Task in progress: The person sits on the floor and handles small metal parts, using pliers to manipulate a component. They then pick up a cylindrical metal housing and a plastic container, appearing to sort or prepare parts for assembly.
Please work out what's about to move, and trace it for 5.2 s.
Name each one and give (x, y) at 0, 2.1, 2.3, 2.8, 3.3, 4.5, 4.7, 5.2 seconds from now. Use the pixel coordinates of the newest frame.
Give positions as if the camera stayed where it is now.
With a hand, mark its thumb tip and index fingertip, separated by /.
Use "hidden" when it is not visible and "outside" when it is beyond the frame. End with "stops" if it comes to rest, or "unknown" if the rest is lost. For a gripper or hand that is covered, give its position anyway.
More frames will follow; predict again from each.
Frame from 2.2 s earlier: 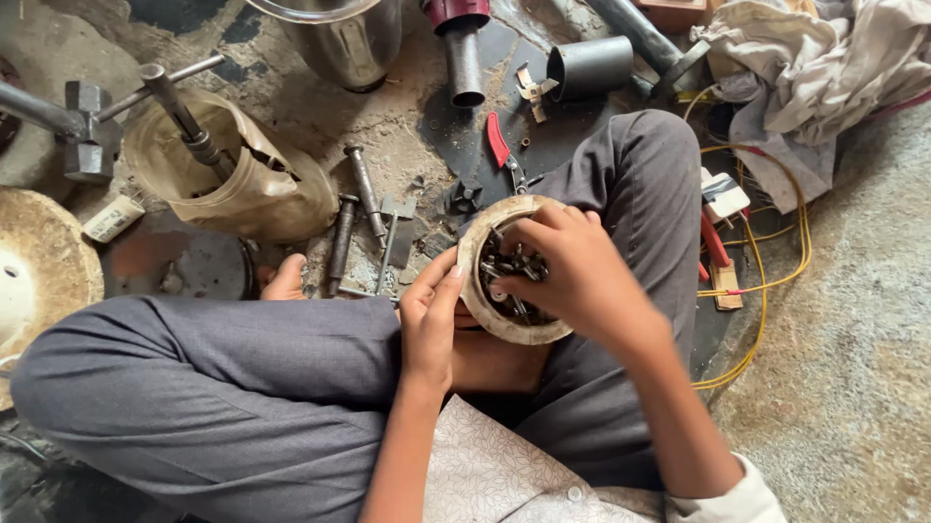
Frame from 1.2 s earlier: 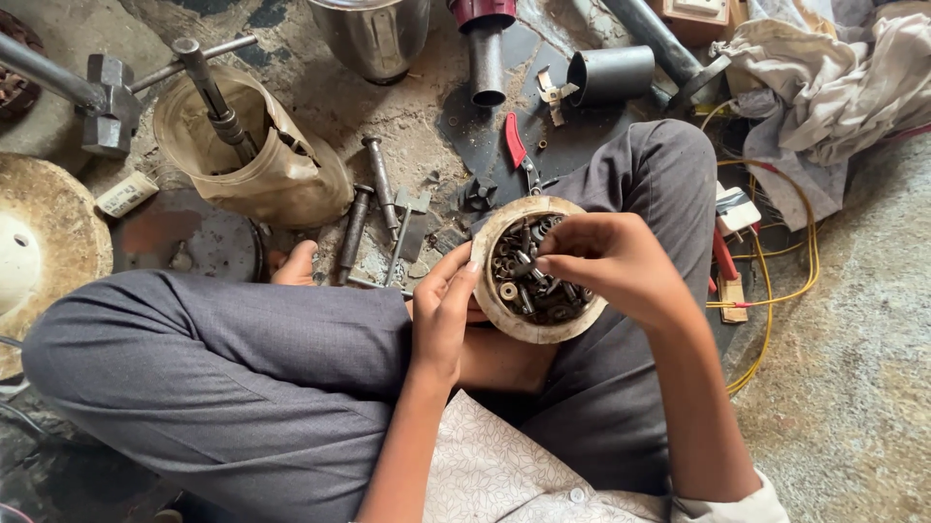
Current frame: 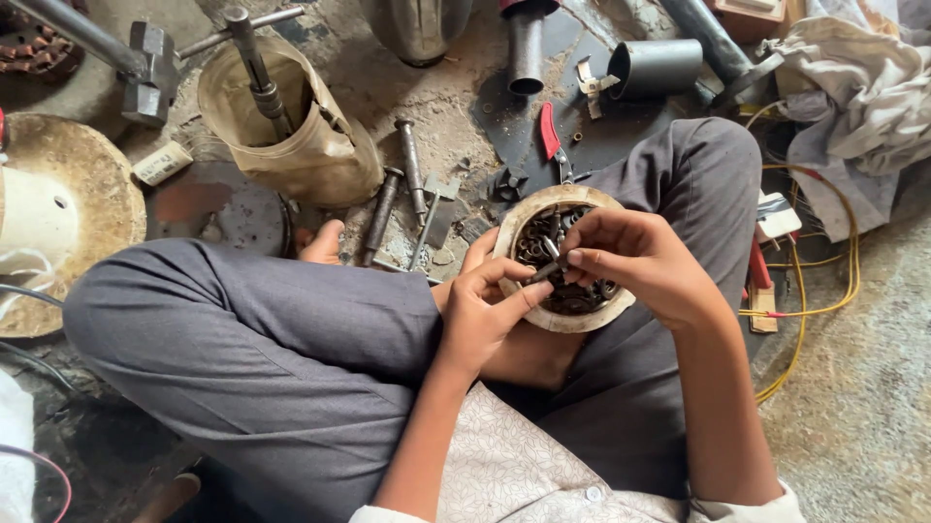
metal mixer blade: (592, 86) (592, 86) (592, 86) (587, 79) (658, 295) (527, 323) (547, 296) (535, 285)
short dark metal shaft: (544, 272) hidden hidden hidden (663, 185) (566, 326) (552, 307) (535, 279)
right hand: (571, 254)/(564, 245) (626, 226)/(618, 222) (614, 223)/(611, 213) (642, 209)/(633, 198) (686, 204)/(684, 179) (593, 345)/(648, 242) (577, 332)/(598, 266) (542, 308)/(536, 261)

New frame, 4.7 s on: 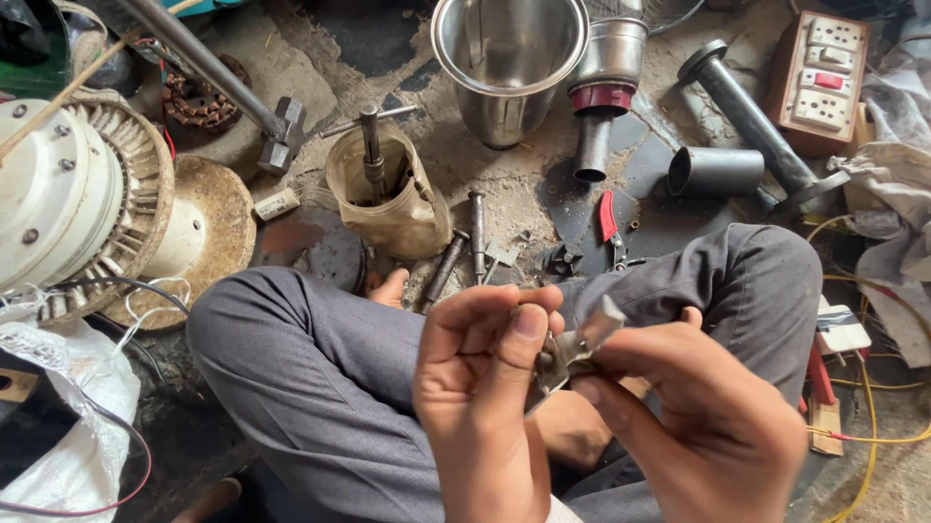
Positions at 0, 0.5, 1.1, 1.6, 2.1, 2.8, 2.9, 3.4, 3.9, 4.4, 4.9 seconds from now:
metal mixer blade: (570, 353) (561, 342) (485, 341) (461, 317) (500, 299) (482, 301) (482, 301) (484, 298) (484, 298) (491, 299) (495, 307)
short dark metal shaft: (576, 365) (565, 338) (487, 339) (495, 315) (500, 297) (484, 315) (483, 315) (484, 312) (487, 312) stops
small metal nut: (633, 225) (633, 225) (633, 225) (589, 243) (516, 274) (458, 314) (452, 313) (456, 309) (460, 311) (465, 311) hidden
left hand: (530, 317)/(508, 293) (480, 344)/(476, 307) (489, 355)/(478, 337) (464, 327)/(457, 325) (488, 314)/(485, 306) (481, 321)/(478, 313) (480, 320)/(477, 312) (481, 318)/(479, 309) (485, 316)/(482, 308) stops
right hand: (596, 390)/(619, 334) (568, 365)/(568, 323) (524, 349)/(521, 337) (628, 231)/(627, 219) (539, 294)/(530, 273) (484, 319)/(463, 284) (479, 319)/(458, 283) (480, 314)/(470, 288) (485, 318)/(475, 286) (484, 314)/(482, 293) (494, 308)/(498, 288)

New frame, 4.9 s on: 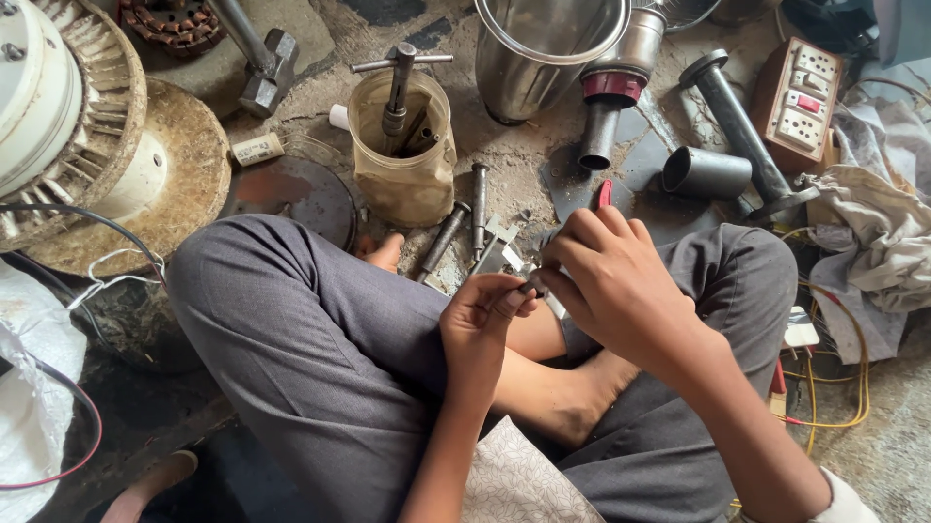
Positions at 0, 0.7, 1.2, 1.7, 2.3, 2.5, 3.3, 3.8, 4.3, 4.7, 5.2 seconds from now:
metal mixer blade: (529, 282) (516, 298) (527, 314) (536, 297) (534, 299) (537, 296) (522, 310) (506, 302) (477, 263) (485, 250) (419, 229)
short dark metal shaft: (525, 288) hidden hidden hidden hidden hidden hidden hidden (477, 263) hidden hidden
red-handled combination pliers: (778, 379) (778, 379) (778, 379) (778, 379) (778, 379) (778, 379) (778, 379) (778, 379) (792, 342) (803, 313) (506, 416)
left hand: (522, 293)/(519, 283) (518, 291)/(526, 282) (507, 293)/(522, 330) (516, 290)/(529, 313) (508, 284)/(506, 335) (508, 277)/(518, 311) (497, 271)/(521, 282) (466, 277)/(496, 284) (465, 213)/(493, 217) (471, 191)/(500, 198) (382, 185)/(426, 180)
right hand: (544, 281)/(549, 261) (545, 296)/(535, 276) (555, 310)/(538, 292) (563, 302)/(552, 283) (568, 307)/(553, 283) (564, 306)/(554, 278) (530, 307)/(540, 296) (543, 334)/(543, 314) (746, 312)/(764, 300) (791, 316)/(794, 320) (573, 438)/(476, 383)

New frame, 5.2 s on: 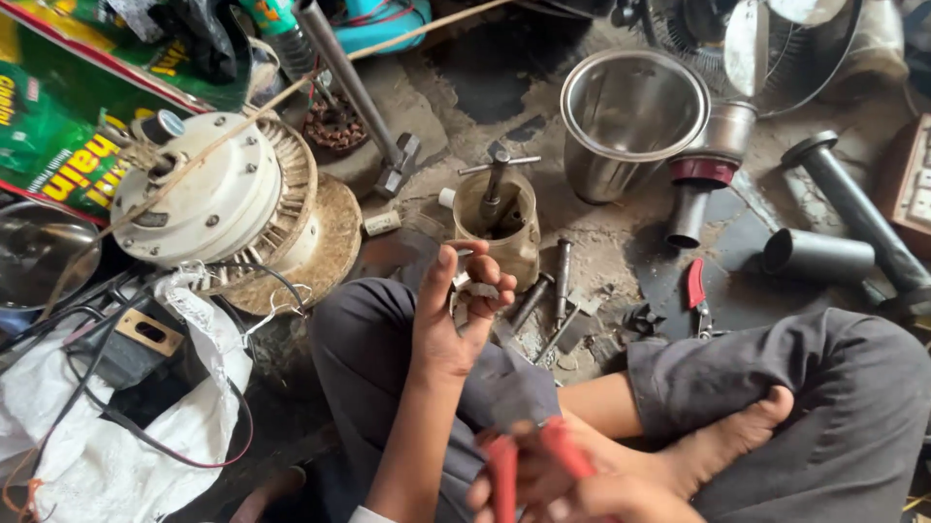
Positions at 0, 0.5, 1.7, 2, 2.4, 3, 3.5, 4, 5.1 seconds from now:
metal mixer blade: (465, 285) (448, 297) (508, 296) (514, 300) (521, 308) (513, 334) (500, 333) (508, 315) (526, 323)
red-handled combination pliers: (531, 458) (500, 411) (575, 363) (566, 414) (571, 412) (555, 423) (563, 418) (554, 402) (552, 440)
left hand: (437, 250)/(474, 246) (424, 272)/(467, 271) (536, 269)/(548, 272) (506, 258)/(542, 264) (489, 261)/(553, 285) (474, 261)/(531, 311) (481, 265)/(509, 310) (486, 255)/(503, 275) (509, 301)/(538, 325)
right hand: (581, 481)/(504, 421) (527, 474)/(468, 422) (594, 407)/(598, 352) (589, 482)/(541, 432) (619, 471)/(544, 459) (581, 504)/(532, 464) (558, 481)/(538, 424) (548, 427)/(554, 384) (599, 514)/(524, 489)

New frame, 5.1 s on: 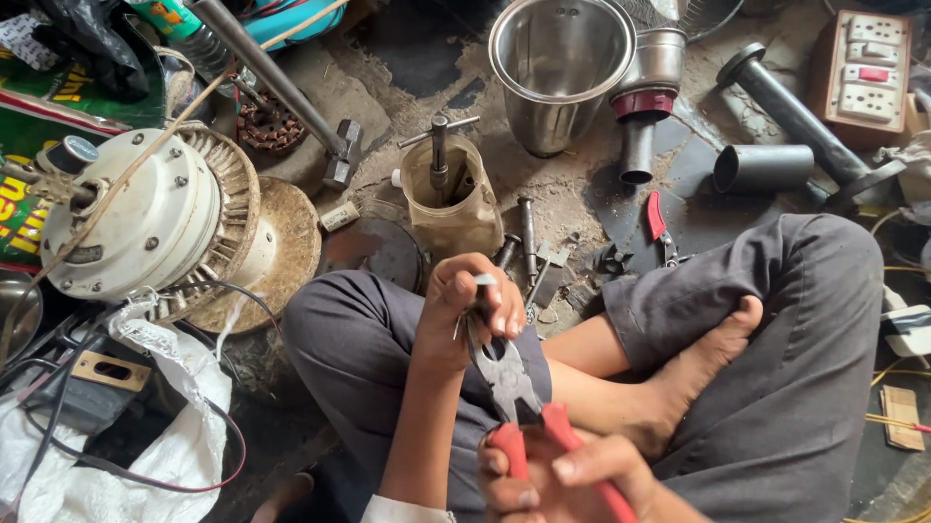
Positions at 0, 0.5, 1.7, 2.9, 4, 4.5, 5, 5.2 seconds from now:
metal mixer blade: (479, 299) (478, 296) (499, 280) (454, 302) (511, 295) (543, 279) (583, 276) (584, 281)
red-handled combination pliers: (521, 410) (503, 408) (523, 385) (497, 404) (663, 188) (676, 161) stops
left hand: (456, 281)/(492, 299) (469, 262)/(488, 289) (484, 277)/(512, 281) (443, 296)/(470, 303) (484, 266)/(505, 261) (527, 270)/(525, 257) (569, 283)/(566, 268) (568, 283)/(568, 269)
right hand: (572, 472)/(500, 462) (520, 482)/(486, 456) (520, 426)/(512, 354) (504, 453)/(492, 397) (661, 179)/(670, 177) (581, 280)/(577, 254) (599, 283)/(595, 268) (606, 271)/(603, 256)

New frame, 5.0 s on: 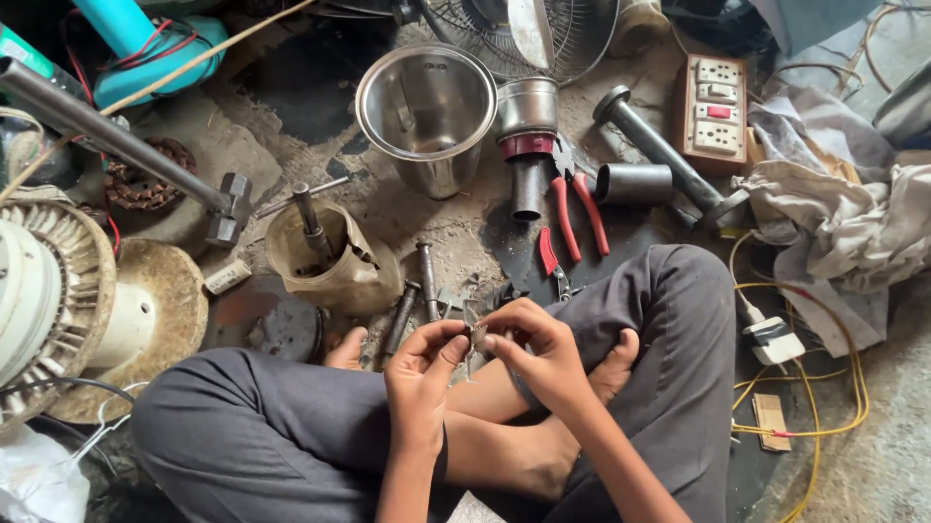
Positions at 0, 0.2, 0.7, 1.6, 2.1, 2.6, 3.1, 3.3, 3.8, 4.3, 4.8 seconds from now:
metal mixer blade: (474, 333) (476, 338) (470, 349) (488, 336) (476, 350) (326, 358) (351, 349) (355, 350) (359, 354) (382, 357) (382, 351)
small flat dark metal piece: (444, 336) (444, 336) (444, 336) (444, 336) (444, 336) (444, 336) (442, 332) (442, 330) (441, 327) (361, 349) (391, 364)
left hand: (462, 341)/(459, 324) (460, 343)/(460, 326) (458, 342)/(465, 331) (462, 343)/(457, 326) (450, 346)/(472, 327) (297, 348)/(336, 345) (318, 340)/(367, 335) (316, 340)/(368, 331) (321, 342)/(371, 333) (344, 342)/(388, 343) (346, 344)/(393, 329)
right hand: (490, 339)/(485, 323) (497, 325)/(493, 309) (493, 319)/(492, 311) (503, 330)/(492, 319) (491, 344)/(477, 337) (509, 316)/(498, 301) (442, 327)/(467, 313) (442, 331)/(466, 314) (445, 331)/(461, 317) (416, 353)/(415, 351) (410, 364)/(403, 348)

